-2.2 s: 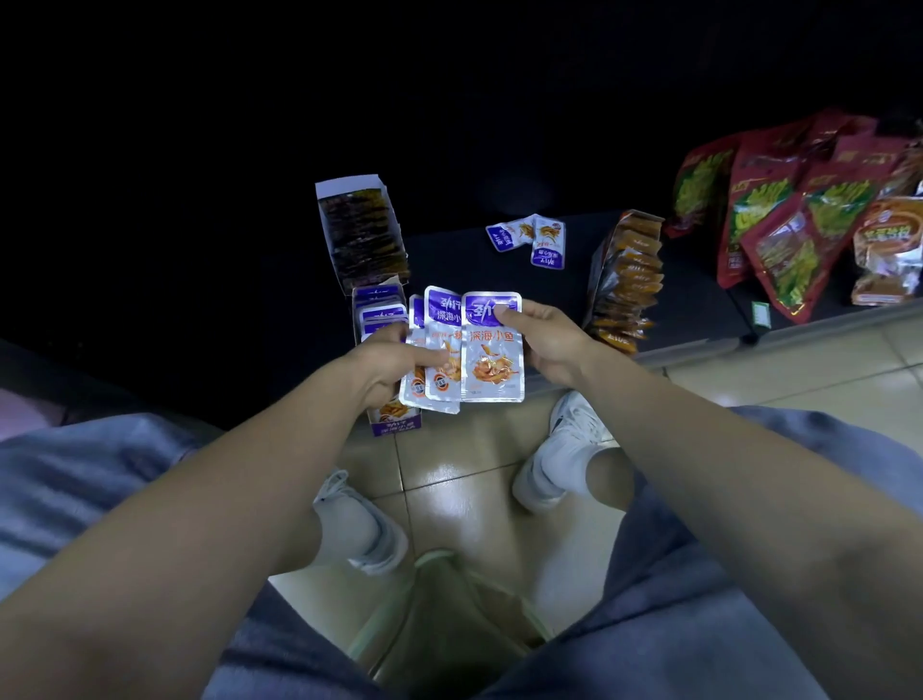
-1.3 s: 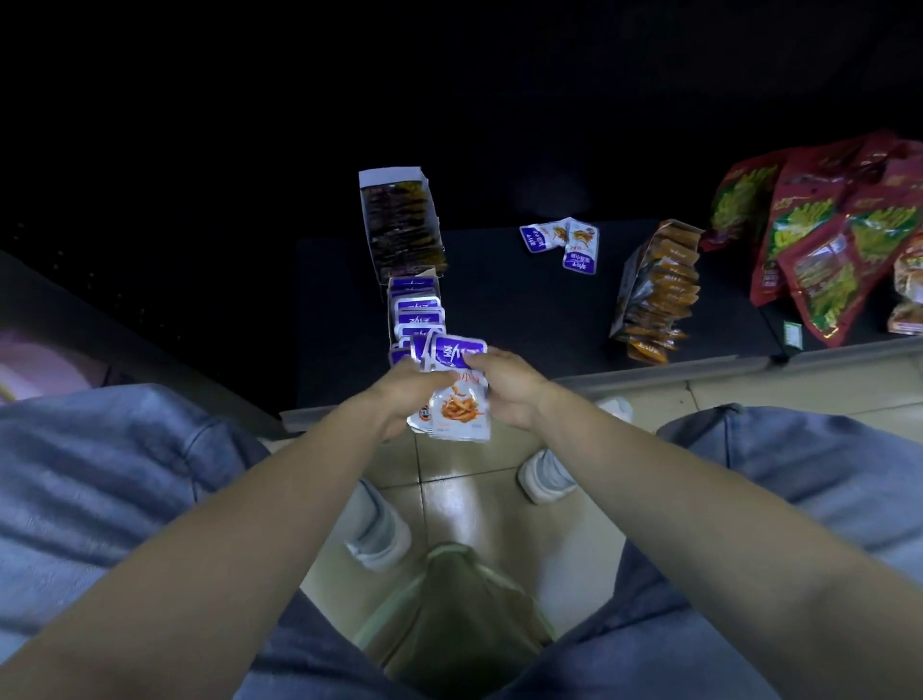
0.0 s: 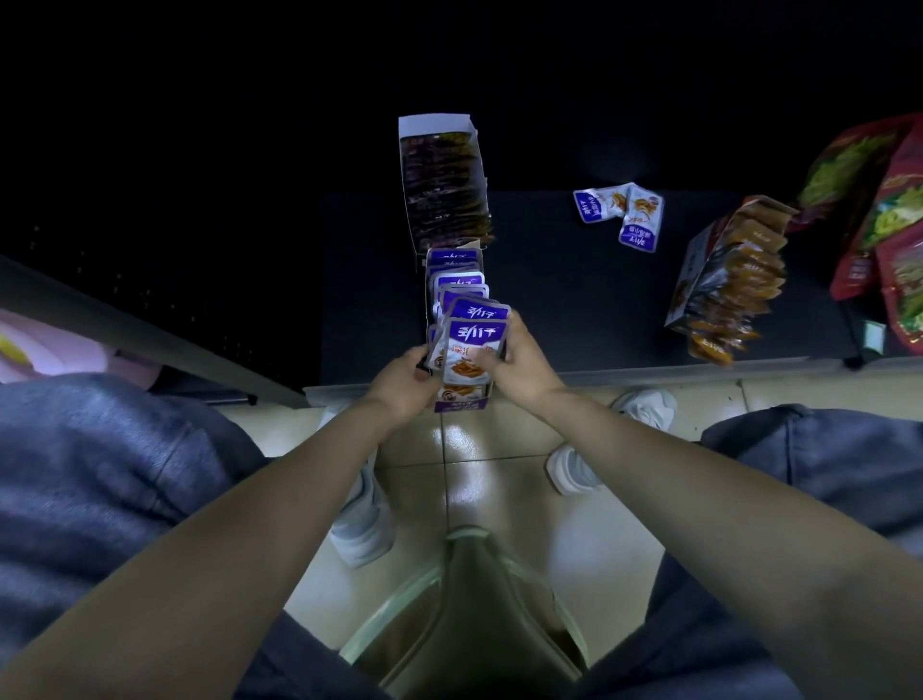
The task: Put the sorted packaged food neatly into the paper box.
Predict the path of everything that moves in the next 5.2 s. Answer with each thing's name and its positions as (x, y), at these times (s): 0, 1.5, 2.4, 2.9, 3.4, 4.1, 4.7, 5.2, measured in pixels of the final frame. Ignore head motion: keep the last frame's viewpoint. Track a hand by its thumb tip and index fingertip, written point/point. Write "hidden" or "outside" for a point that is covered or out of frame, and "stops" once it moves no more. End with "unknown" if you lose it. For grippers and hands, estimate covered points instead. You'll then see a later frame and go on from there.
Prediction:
purple and white snack packet: (601, 203) (601, 203) (611, 204) (577, 265) (586, 279) (592, 316) (530, 314) (470, 361)
purple and white snack packet: (642, 218) (642, 218) (647, 228) (624, 264) (620, 285) (608, 317) (524, 297) (466, 350)
left hand: (447, 379)/(439, 347) (576, 304)/(579, 295) (588, 258)/(599, 221) (575, 280)/(564, 250) (577, 284)/(564, 279) (599, 298)/(615, 238) (520, 312)/(509, 308) (464, 384)/(452, 349)
right hand: (465, 352)/(477, 314) (608, 323)/(603, 309) (616, 272)/(632, 243) (611, 287)/(623, 270) (612, 291)/(624, 281) (600, 317)/(592, 306) (529, 313)/(530, 293) (466, 368)/(472, 334)

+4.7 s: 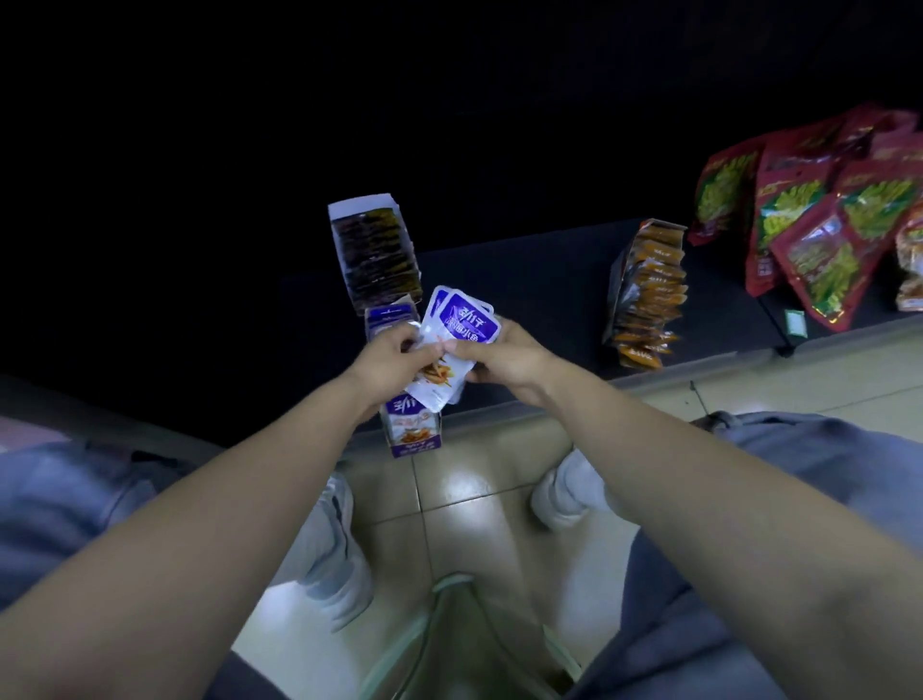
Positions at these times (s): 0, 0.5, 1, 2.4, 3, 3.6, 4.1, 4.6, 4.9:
purple and white snack packet: (451, 349) (409, 401) (417, 402) (421, 400) (407, 412) stops
purple and white snack packet: (441, 335) (398, 391) (394, 384) (408, 367) (393, 379) (403, 383) (401, 387) (399, 394) (405, 394)
left hand: (442, 349)/(435, 347) (408, 424)/(397, 394) (410, 430)/(387, 390) (420, 430)/(368, 385) (420, 432)/(383, 368) (416, 431)/(379, 362) (421, 435)/(372, 378) (417, 425)/(385, 379) (412, 430)/(394, 389)
right hand: (446, 348)/(448, 331) (405, 408)/(409, 377) (425, 405)/(438, 371) (435, 401)/(451, 382) (436, 394)/(447, 365) (433, 415)/(431, 402) (425, 402)/(424, 380) (424, 389)/(432, 385) (433, 391)/(442, 392)

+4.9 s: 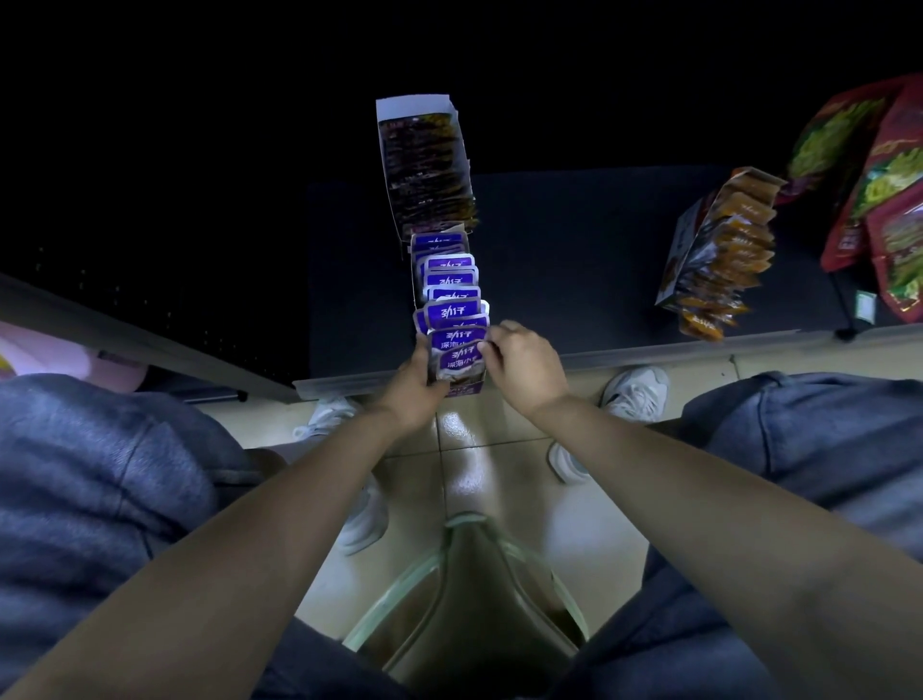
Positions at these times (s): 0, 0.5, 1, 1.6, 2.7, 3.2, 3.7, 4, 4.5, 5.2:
paper box of purple snack packets: (450, 309) (447, 307) (449, 307) (449, 305) (449, 304) (449, 303) (457, 303) (525, 289) (555, 251) (557, 248)
left hand: (453, 377)/(435, 330) (457, 378)/(430, 320) (451, 368)/(425, 320) (470, 362)/(424, 304) (459, 369)/(426, 294) (464, 375)/(420, 300) (474, 382)/(450, 307) (542, 369)/(517, 292) (549, 328)/(522, 247) (543, 311)/(521, 244)
right hand: (482, 338)/(488, 340) (461, 355)/(473, 339) (466, 358)/(488, 302) (469, 360)/(476, 305) (455, 327)/(453, 296) (454, 326)/(456, 297) (471, 309)/(470, 309) (536, 302)/(532, 296) (563, 272)/(569, 250) (566, 278)/(563, 257)

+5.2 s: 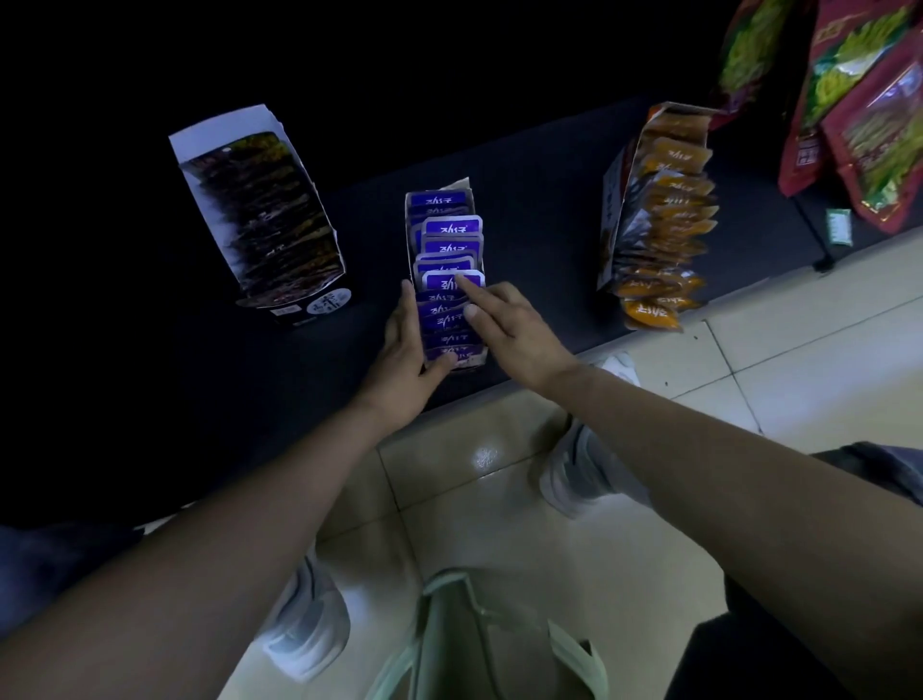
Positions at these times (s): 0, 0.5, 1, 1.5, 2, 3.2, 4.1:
left hand: (453, 351)/(404, 276) (459, 350)/(441, 280) (454, 345)/(438, 284) (464, 350)/(447, 285) (463, 349)/(445, 291) (483, 373)/(442, 284) (483, 368)/(444, 284)
right hand: (468, 306)/(463, 275) (489, 296)/(487, 269) (476, 286)/(475, 287) (480, 288)/(471, 289) (469, 271)/(473, 250) (471, 263)/(472, 243) (469, 256)/(471, 217)

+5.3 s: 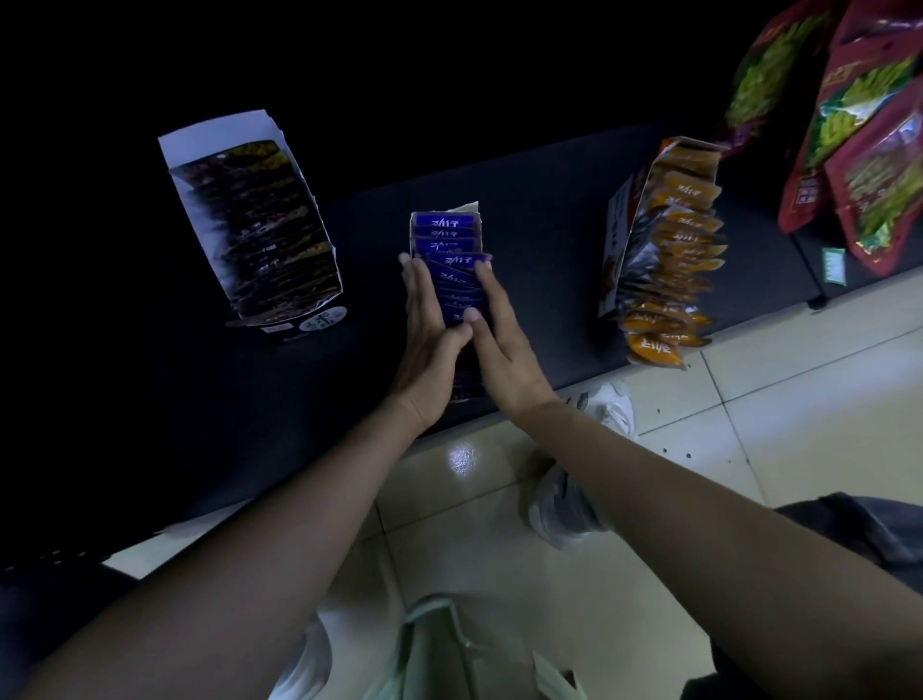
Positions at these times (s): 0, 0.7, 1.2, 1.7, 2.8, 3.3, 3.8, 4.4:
left hand: (473, 315)/(417, 256) (452, 305)/(416, 256) (454, 306)/(425, 254) (440, 289)/(406, 249) (413, 313)/(393, 282) (427, 272)/(407, 255) (438, 261)/(404, 231) (407, 325)/(444, 331)
right hand: (466, 312)/(477, 266) (460, 307)/(487, 257) (466, 287)/(475, 239) (460, 288)/(473, 237) (498, 327)/(521, 288) (456, 288)/(470, 243) (449, 275)/(462, 221) (467, 374)/(462, 336)

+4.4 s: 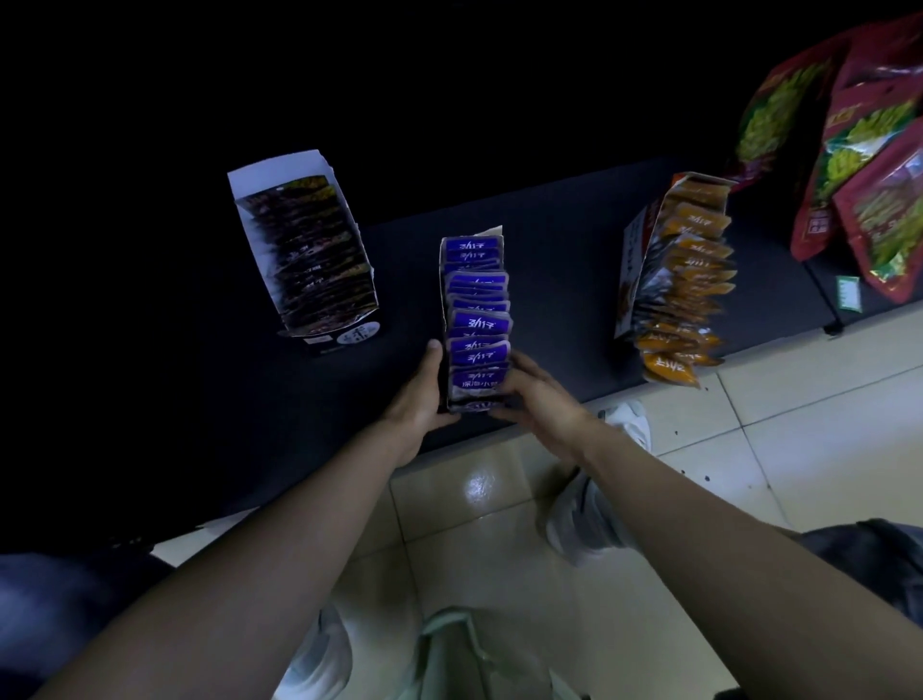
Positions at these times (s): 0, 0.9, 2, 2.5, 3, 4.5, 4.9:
paper box of purple snack packets: (476, 320) (363, 251) (265, 272) stops
white paper box of dark snack packets: (306, 250) (274, 254) (163, 279) stops
paper box of orange snack packets: (676, 277) (676, 277) (676, 277) (676, 277) (676, 277) (448, 342) (447, 307)
left hand: (437, 338)/(469, 346) (322, 337)/(272, 324) (292, 382)/(198, 366) (297, 396)/(255, 374) (535, 373)/(543, 364) (423, 377)/(433, 356) (421, 372)/(429, 345)
right hand: (490, 386)/(485, 351) (388, 319)/(380, 266) (268, 359)/(297, 308) (278, 354)/(304, 301) (626, 297)/(604, 284) (471, 338)/(467, 359) (463, 422)/(496, 337)

